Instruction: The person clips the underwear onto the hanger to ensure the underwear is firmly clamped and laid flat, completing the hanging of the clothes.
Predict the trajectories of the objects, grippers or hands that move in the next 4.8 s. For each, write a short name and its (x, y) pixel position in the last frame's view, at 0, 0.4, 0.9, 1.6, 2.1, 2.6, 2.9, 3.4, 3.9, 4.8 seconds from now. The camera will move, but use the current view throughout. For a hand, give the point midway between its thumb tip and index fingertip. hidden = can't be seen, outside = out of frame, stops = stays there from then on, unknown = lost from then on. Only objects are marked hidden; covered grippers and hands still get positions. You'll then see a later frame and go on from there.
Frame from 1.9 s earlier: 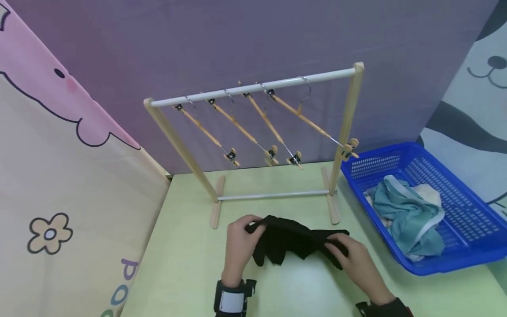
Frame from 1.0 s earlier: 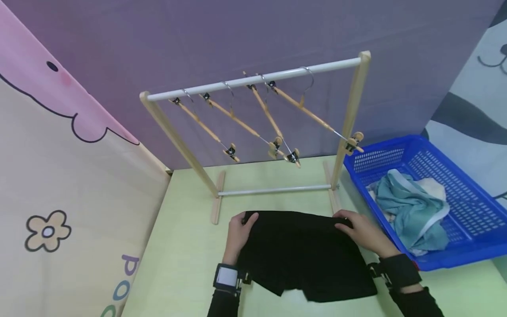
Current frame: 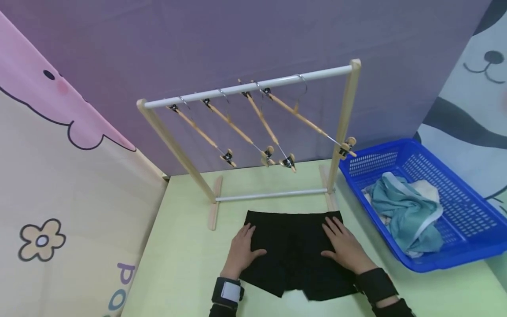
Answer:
wooden clip hanger: (303, 119) (303, 119) (303, 119) (303, 119) (304, 117) (312, 115) (319, 136) (313, 183) (302, 202) (286, 207)
left hand: (259, 236) (194, 180) (192, 166) (193, 167) (193, 167) (193, 167) (193, 167) (194, 168) (196, 174) (314, 206)
right hand: (322, 239) (323, 239) (323, 239) (341, 170) (342, 141) (350, 145) (356, 165) (349, 203) (339, 216) (322, 209)

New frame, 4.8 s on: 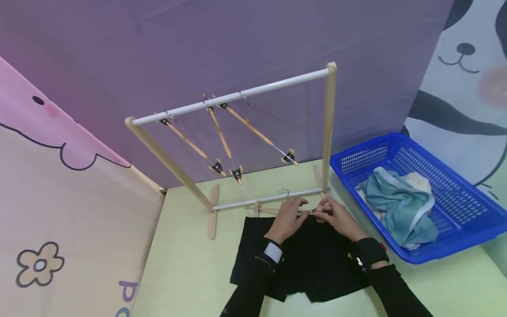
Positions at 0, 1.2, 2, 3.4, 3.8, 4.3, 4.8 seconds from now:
left hand: (309, 207) (325, 204) (322, 197) (314, 197) (270, 203) (251, 221) (253, 223)
right hand: (317, 209) (331, 215) (329, 213) (331, 209) (330, 203) (293, 202) (269, 212)

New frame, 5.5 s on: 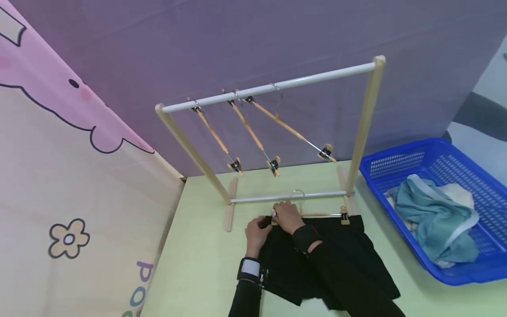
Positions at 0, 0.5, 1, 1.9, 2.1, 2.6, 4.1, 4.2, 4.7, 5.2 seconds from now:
black boxer briefs: (307, 262) (307, 262) (306, 263) (307, 263) (308, 264) (309, 264) (308, 266) (308, 266) (309, 254) (343, 208)
wooden clip hanger: (305, 216) (307, 216) (307, 213) (306, 218) (302, 218) (303, 219) (303, 220) (303, 219) (309, 209) (336, 176)
left hand: (271, 221) (273, 219) (271, 220) (268, 216) (268, 216) (267, 218) (214, 169) stops
right hand: (275, 215) (273, 213) (270, 208) (282, 207) (311, 209) (345, 224) (342, 229) (341, 231) (350, 224) (387, 212)

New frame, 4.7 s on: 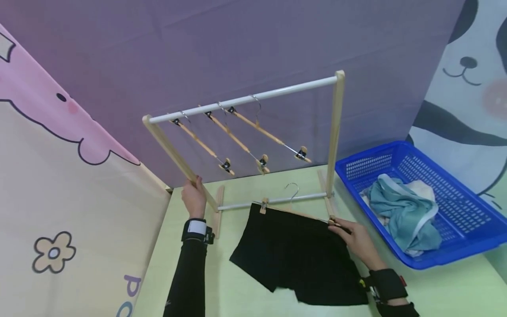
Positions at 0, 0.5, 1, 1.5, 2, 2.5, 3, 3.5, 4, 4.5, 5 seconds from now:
black boxer briefs: (295, 254) (322, 206) (328, 166) (320, 151) (320, 161) (324, 152) stops
teal boxer briefs: (404, 213) (404, 213) (404, 213) (404, 213) (404, 213) (404, 213) (404, 213) (404, 213) (403, 213) (404, 208) (428, 194)
wooden clip hanger: (293, 212) (316, 178) (325, 140) (314, 122) (314, 126) (316, 121) stops
left hand: (200, 178) (201, 178) (201, 178) (201, 178) (201, 178) (209, 197) (273, 217) (345, 221) (387, 227) stops
right hand: (331, 222) (360, 206) (373, 177) (355, 151) (352, 158) (364, 185) (407, 192) (416, 201) (421, 206) (426, 188) (464, 158)

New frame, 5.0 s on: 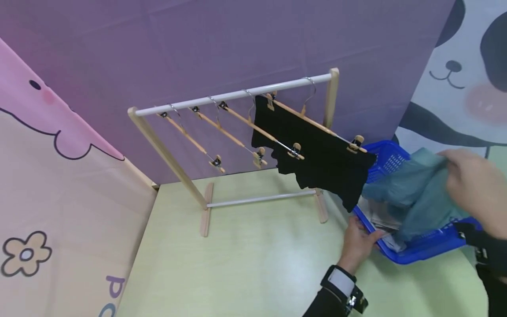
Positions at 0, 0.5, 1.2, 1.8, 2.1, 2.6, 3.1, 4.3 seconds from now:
teal boxer briefs: (416, 194) (408, 241) (351, 251) (331, 251) (311, 255) (307, 290) (292, 266) (285, 264)
left hand: (374, 225) (369, 228) (346, 242) (314, 248) (288, 247) (246, 277) (255, 234) (194, 185)
right hand: (449, 159) (431, 188) (353, 231) (339, 236) (342, 246) (355, 268) (323, 225) (301, 251)

